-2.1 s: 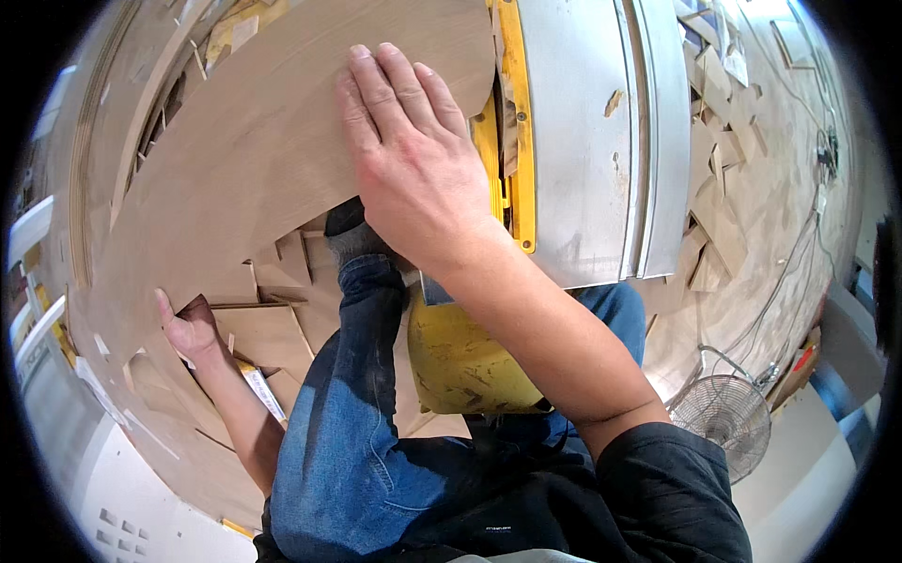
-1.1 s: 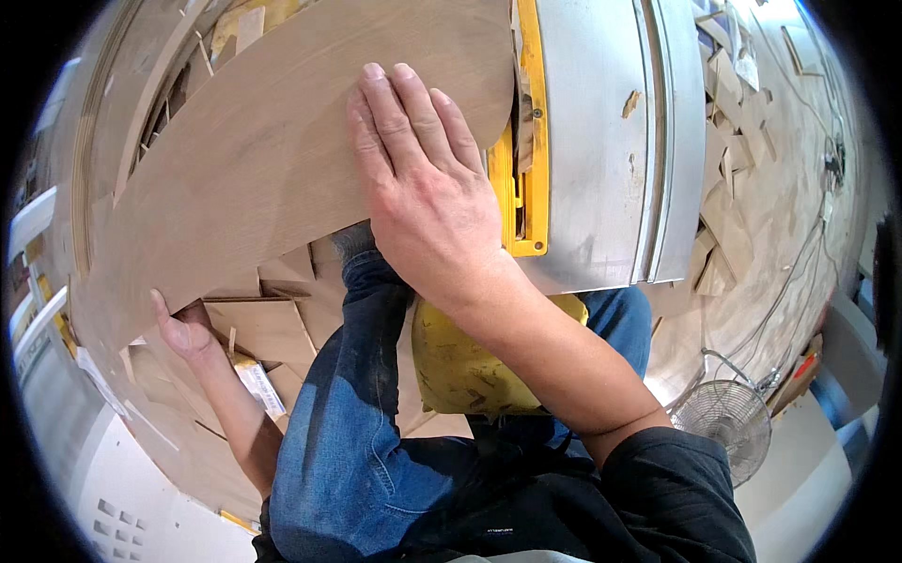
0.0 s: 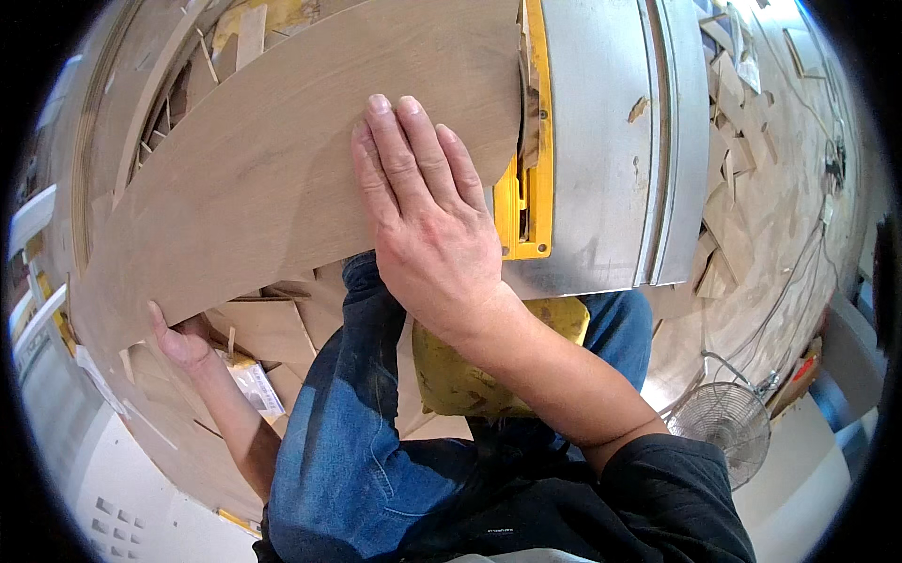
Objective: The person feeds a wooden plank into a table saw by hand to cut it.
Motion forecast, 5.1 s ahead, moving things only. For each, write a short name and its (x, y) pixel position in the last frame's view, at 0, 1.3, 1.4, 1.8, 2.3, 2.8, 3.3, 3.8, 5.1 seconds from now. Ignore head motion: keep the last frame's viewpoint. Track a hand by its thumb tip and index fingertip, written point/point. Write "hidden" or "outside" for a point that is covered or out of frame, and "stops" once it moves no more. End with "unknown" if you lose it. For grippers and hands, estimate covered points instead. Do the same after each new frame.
curved plywood board: (286, 176) (290, 187) (288, 188) (287, 192) (289, 197) (289, 197) (284, 204) (283, 216) (214, 146)
left hand: (151, 305)/(155, 285) (157, 319)/(163, 298) (157, 319)/(164, 297) (157, 319)/(165, 298) (161, 323)/(166, 300) (161, 317)/(169, 297) (164, 320)/(173, 299) (164, 325)/(176, 304) (96, 361)/(93, 330)
right hand: (388, 207)/(364, 135) (390, 236)/(361, 165) (389, 237)/(361, 166) (384, 246)/(361, 175) (381, 256)/(359, 188) (378, 261)/(359, 192) (378, 268)/(356, 200) (373, 285)/(355, 221) unknown

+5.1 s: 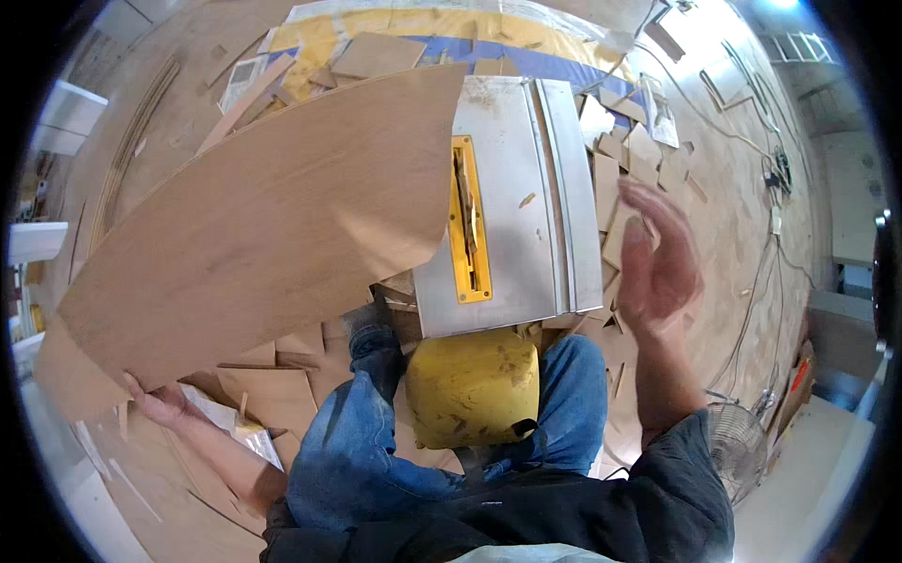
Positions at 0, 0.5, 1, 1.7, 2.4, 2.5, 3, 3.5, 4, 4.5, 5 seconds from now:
curved plywood board: (254, 232) (394, 130) (665, 41) (562, 60) (555, 107) (545, 110) (516, 139) (463, 87) (518, 108) (546, 85) (558, 82)
thin wooden stick: hidden hidden hidden hidden hidden hidden hidden hidden hidden (670, 298) (535, 175)

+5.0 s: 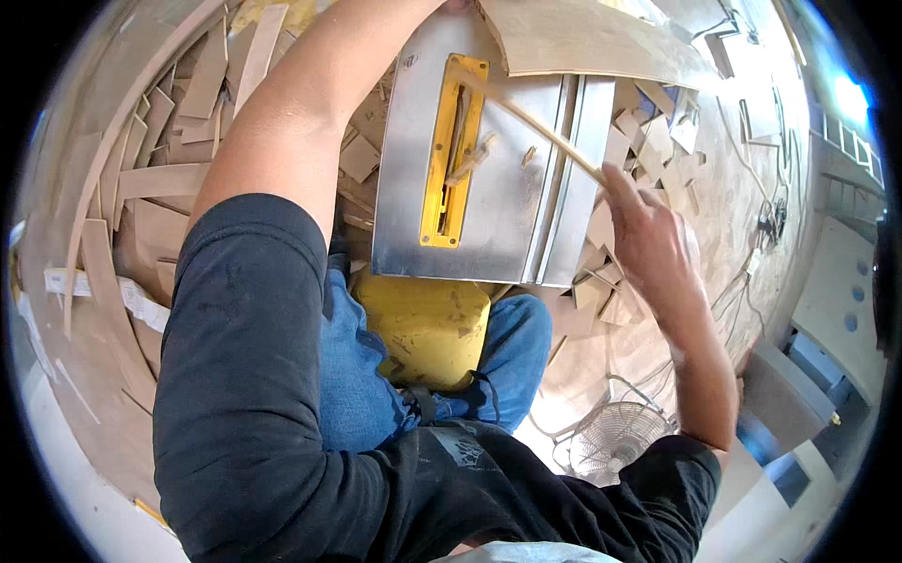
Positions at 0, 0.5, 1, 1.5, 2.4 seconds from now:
curved plywood board: (599, 42) (578, 39) (593, 44) (577, 59) (549, 88)
thin wooden stick: (543, 129) (542, 292) hidden hidden hidden
left hand: (546, 9)/(529, 2) (537, 8)/(521, 4) (528, 3)/(513, 3) outside outside
right hand: (621, 215)/(616, 186) (656, 296)/(646, 285) (672, 56)/(650, 64) (668, 58)/(658, 54) (674, 68)/(657, 53)

